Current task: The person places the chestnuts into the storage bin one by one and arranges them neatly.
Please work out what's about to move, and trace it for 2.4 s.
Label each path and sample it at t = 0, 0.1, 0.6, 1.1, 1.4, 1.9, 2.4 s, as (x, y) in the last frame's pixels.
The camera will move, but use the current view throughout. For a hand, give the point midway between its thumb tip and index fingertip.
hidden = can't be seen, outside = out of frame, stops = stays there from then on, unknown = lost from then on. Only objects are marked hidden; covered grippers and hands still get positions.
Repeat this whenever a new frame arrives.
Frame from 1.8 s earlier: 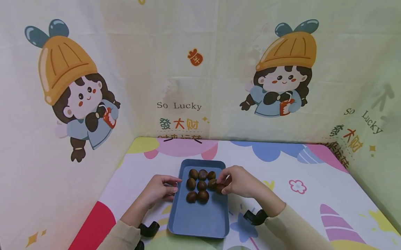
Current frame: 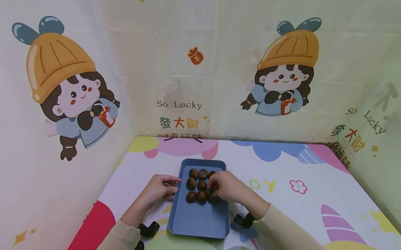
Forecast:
left hand: (178, 187) (178, 188) (179, 188) (178, 187) (178, 187) (178, 185) (172, 173)
right hand: (211, 194) (211, 194) (213, 184) (212, 185) (214, 184) (219, 181) (230, 170)

